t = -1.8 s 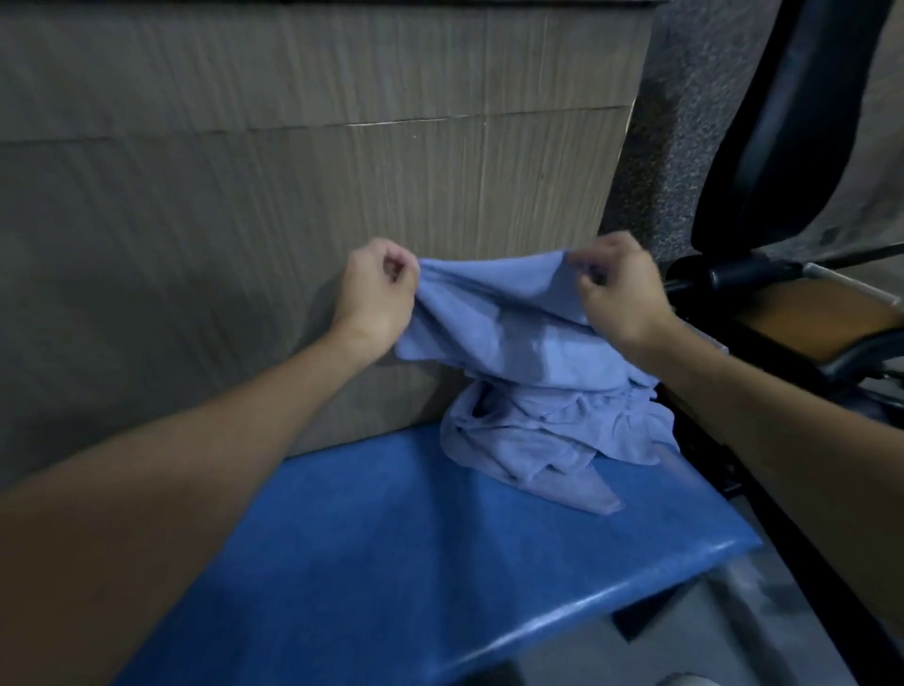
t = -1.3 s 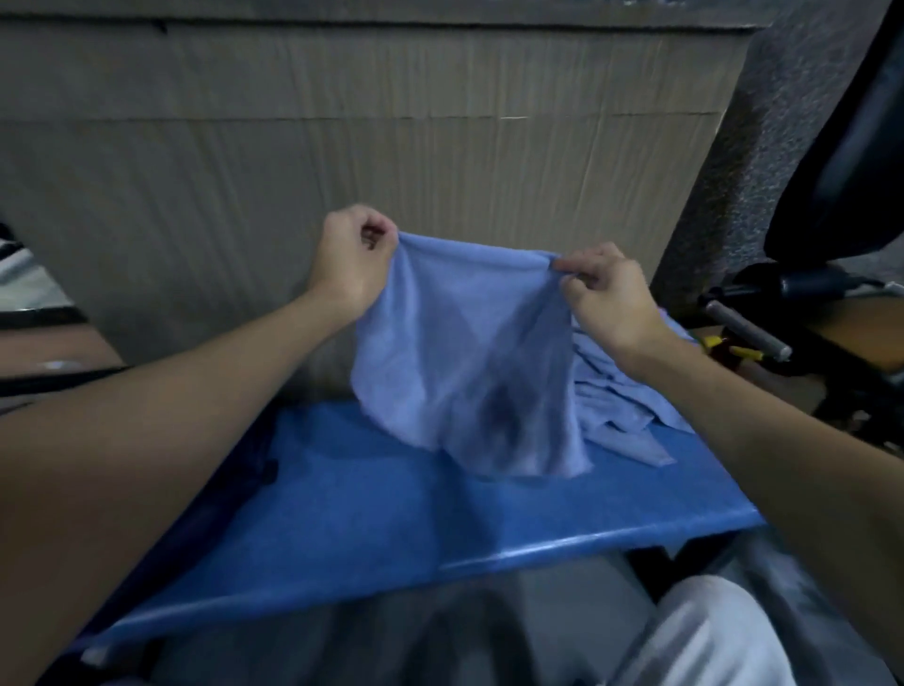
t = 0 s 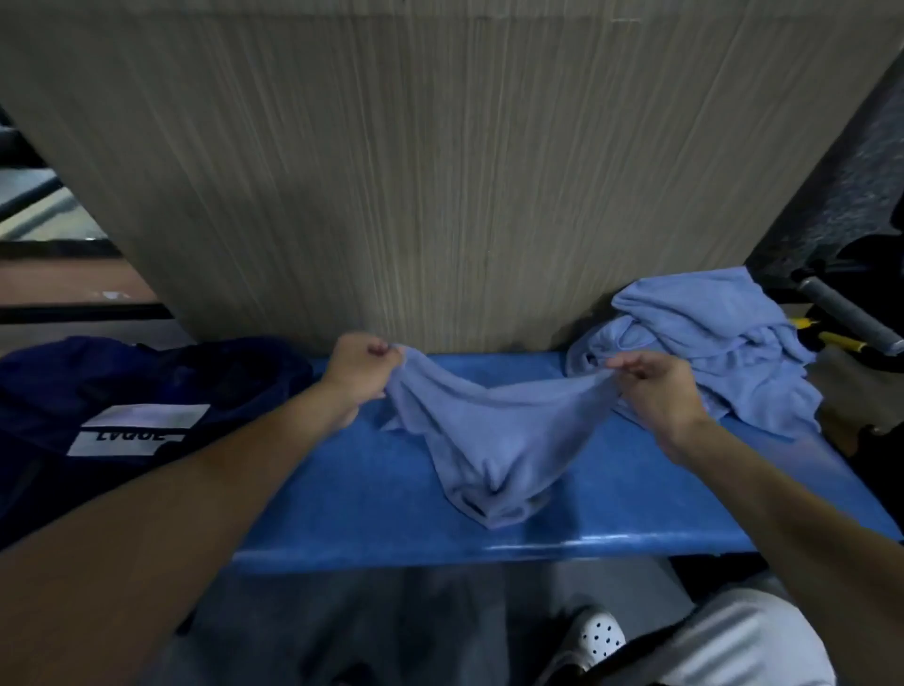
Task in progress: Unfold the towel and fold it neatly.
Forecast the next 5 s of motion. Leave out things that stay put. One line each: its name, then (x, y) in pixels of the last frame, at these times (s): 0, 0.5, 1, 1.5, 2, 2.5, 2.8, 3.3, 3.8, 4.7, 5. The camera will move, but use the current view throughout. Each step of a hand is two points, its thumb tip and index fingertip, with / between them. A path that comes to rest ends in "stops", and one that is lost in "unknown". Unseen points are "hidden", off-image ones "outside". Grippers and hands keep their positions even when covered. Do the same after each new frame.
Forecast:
light blue Yoga Fitness towel: (497, 431) (449, 392) (458, 402) (457, 367) (457, 291) (469, 458) (466, 460) (470, 473) (466, 460) (465, 474) (464, 474)
left hand: (395, 351)/(394, 363) (299, 248)/(305, 276) (297, 272)/(303, 267) (311, 273)/(302, 270) (311, 201)/(300, 201) (365, 437)/(359, 460) (380, 410)/(384, 417) (398, 377)/(388, 376) (399, 373)/(391, 361) (391, 396)/(388, 401) (390, 385)/(388, 387)
right hand: (623, 381)/(606, 370) (635, 315)/(638, 306) (654, 303)/(650, 297) (662, 296)/(662, 298) (643, 210)/(630, 213) (608, 459)/(589, 469) (563, 432)/(552, 435) (542, 375)/(545, 357) (549, 379)/(547, 379) (522, 409)/(523, 414) (532, 395)/(533, 409)

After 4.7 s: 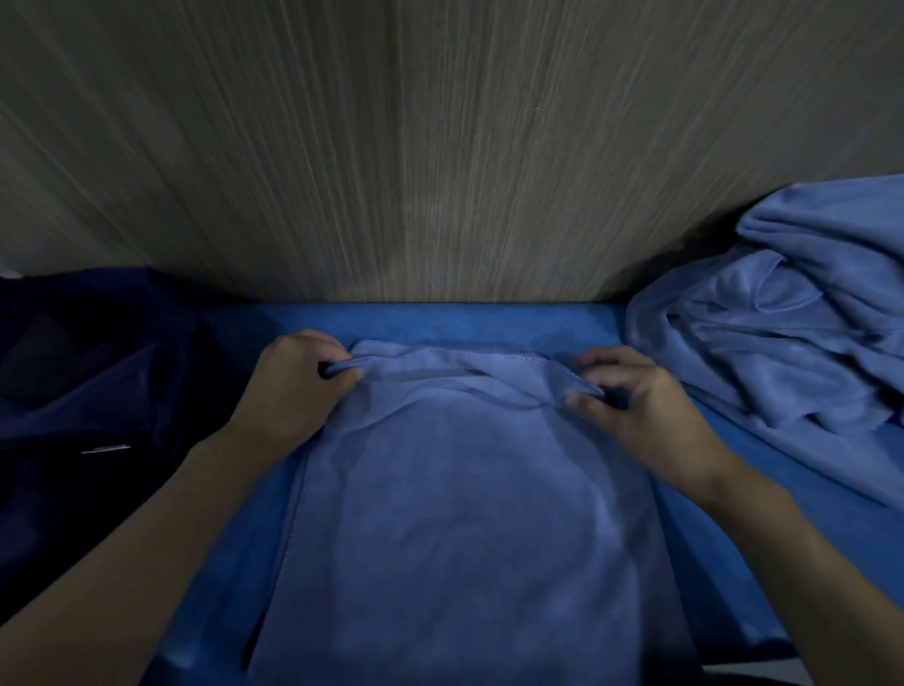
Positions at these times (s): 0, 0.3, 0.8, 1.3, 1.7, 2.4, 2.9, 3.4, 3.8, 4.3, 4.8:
light blue Yoga Fitness towel: (469, 502) (467, 506) (472, 502) (513, 493) hidden hidden hidden hidden hidden hidden hidden
left hand: (349, 370)/(344, 379) (346, 353)/(344, 358) (349, 351)/(354, 339) (250, 269)/(248, 234) unknown
right hand: (565, 401)/(567, 409) (584, 379)/(583, 400) (619, 375)/(604, 375) (852, 349)/(844, 331) unknown

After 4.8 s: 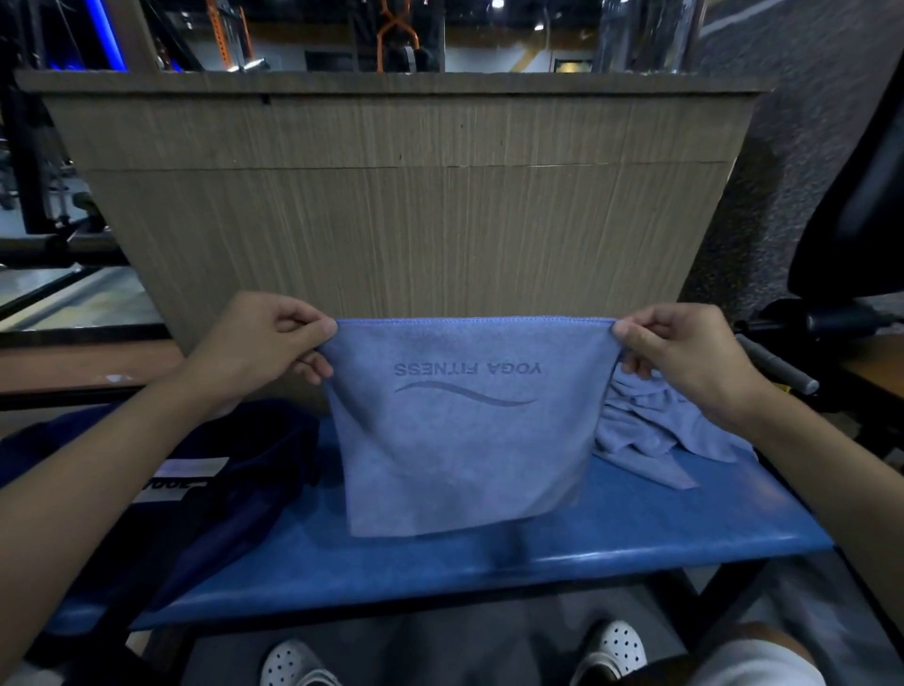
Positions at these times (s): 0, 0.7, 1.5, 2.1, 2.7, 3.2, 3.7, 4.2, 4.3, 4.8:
light blue Yoga Fitness towel: (466, 420) (444, 349) (448, 488) (448, 484) stops
left hand: (329, 325)/(331, 333) (333, 306)/(340, 306) (350, 487)/(354, 490) (365, 449)/(366, 454) (366, 450)/(368, 456) (416, 471)/(418, 454) (426, 479)/(425, 450) (413, 486)/(408, 455) (410, 481)/(402, 451) (421, 483)/(421, 454)
right hand: (618, 324)/(615, 338) (563, 314)/(559, 314) (550, 483)/(547, 486) (525, 441)/(519, 443) (518, 435)/(516, 437) (469, 473)/(470, 455) (476, 469)/(483, 447) (488, 467)/(488, 445) (490, 469)/(491, 445) (481, 468)/(476, 445)

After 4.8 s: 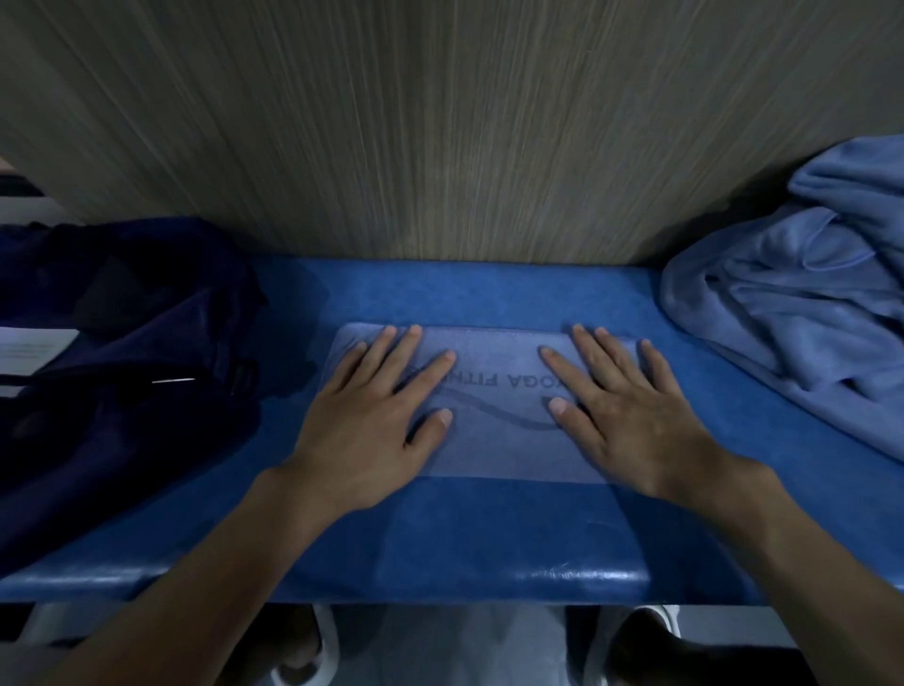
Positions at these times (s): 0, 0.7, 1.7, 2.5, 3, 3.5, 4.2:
light blue Yoga Fitness towel: (492, 405) (493, 432) (509, 460) (511, 444) (515, 460) (515, 476) (515, 472)
left hand: (443, 410)/(446, 349) (453, 412)/(436, 364) (444, 333)/(402, 319) (438, 314)/(438, 316) (434, 341)/(454, 327) (428, 368)/(445, 363) (456, 375)/(445, 342)
right hand: (561, 399)/(549, 342) (536, 423)/(530, 390) (536, 330)/(556, 328) (545, 314)/(558, 315) (568, 340)/(564, 332) (577, 368)/(564, 366) (559, 369)/(562, 318)

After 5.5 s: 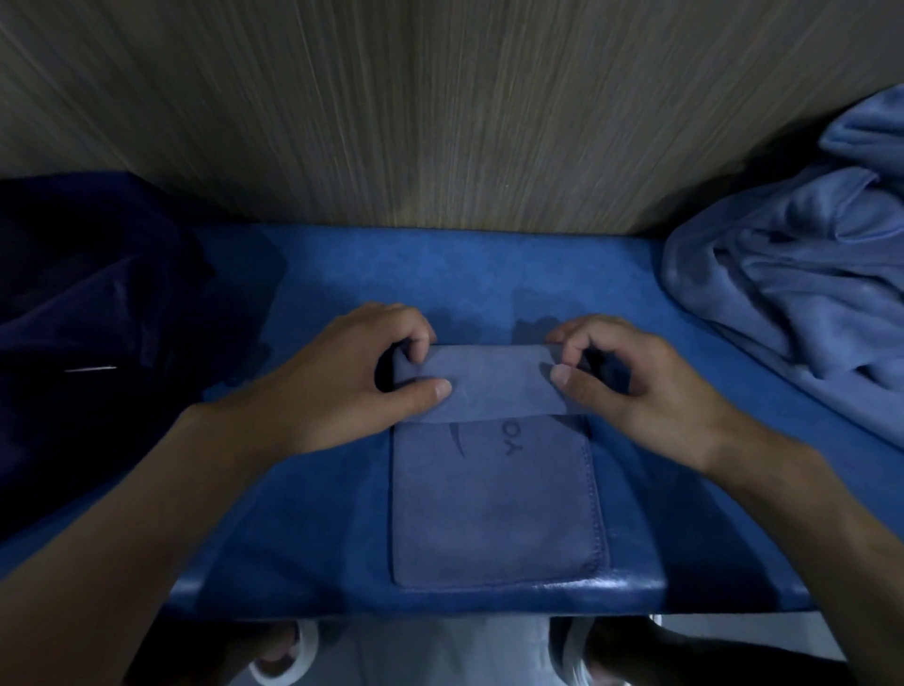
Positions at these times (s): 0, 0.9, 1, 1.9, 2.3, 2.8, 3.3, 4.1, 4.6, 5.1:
light blue Yoga Fitness towel: (494, 460) (489, 380) (489, 383) (492, 403) (466, 358) (397, 282) (372, 232) (328, 218) stops
left hand: (446, 384)/(421, 364) (431, 376)/(429, 339) (449, 398)/(429, 345) (458, 428)/(475, 353) (427, 366)/(418, 285) (360, 296)/(339, 244) (334, 248)/(305, 200) (481, 147)/(453, 108) outside outside
right hand: (554, 367)/(566, 372) (538, 382)/(567, 335) (540, 391)/(568, 344) (522, 440)/(514, 348) (500, 388)/(530, 301) (425, 299)/(478, 240) (400, 246)/(445, 224) (560, 189)/(581, 178) outside outside

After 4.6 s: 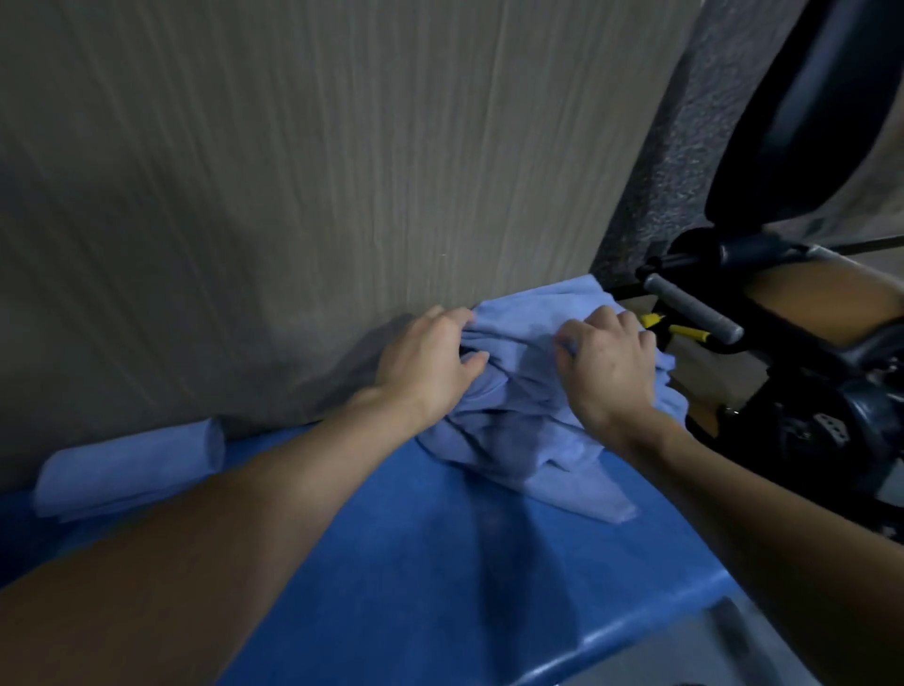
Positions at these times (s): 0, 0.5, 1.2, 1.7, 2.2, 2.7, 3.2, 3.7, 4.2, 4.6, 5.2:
light blue towel: (525, 332) (557, 320) (321, 448) outside outside outside outside outside outside outside outside
left hand: (481, 352)/(475, 332) (490, 298)/(496, 302) (240, 304)/(245, 299) outside outside (50, 632)/outside outside outside outside outside outside
right hand: (569, 342)/(574, 343) (629, 278)/(616, 287) (508, 318)/(490, 318) (349, 594)/(321, 603) (380, 632)/(399, 618) (362, 562)/(386, 588) (366, 472)/(416, 454) (417, 502)/(373, 469) (403, 500)/(345, 516) (405, 450)/(370, 453) (400, 417)/(430, 443)

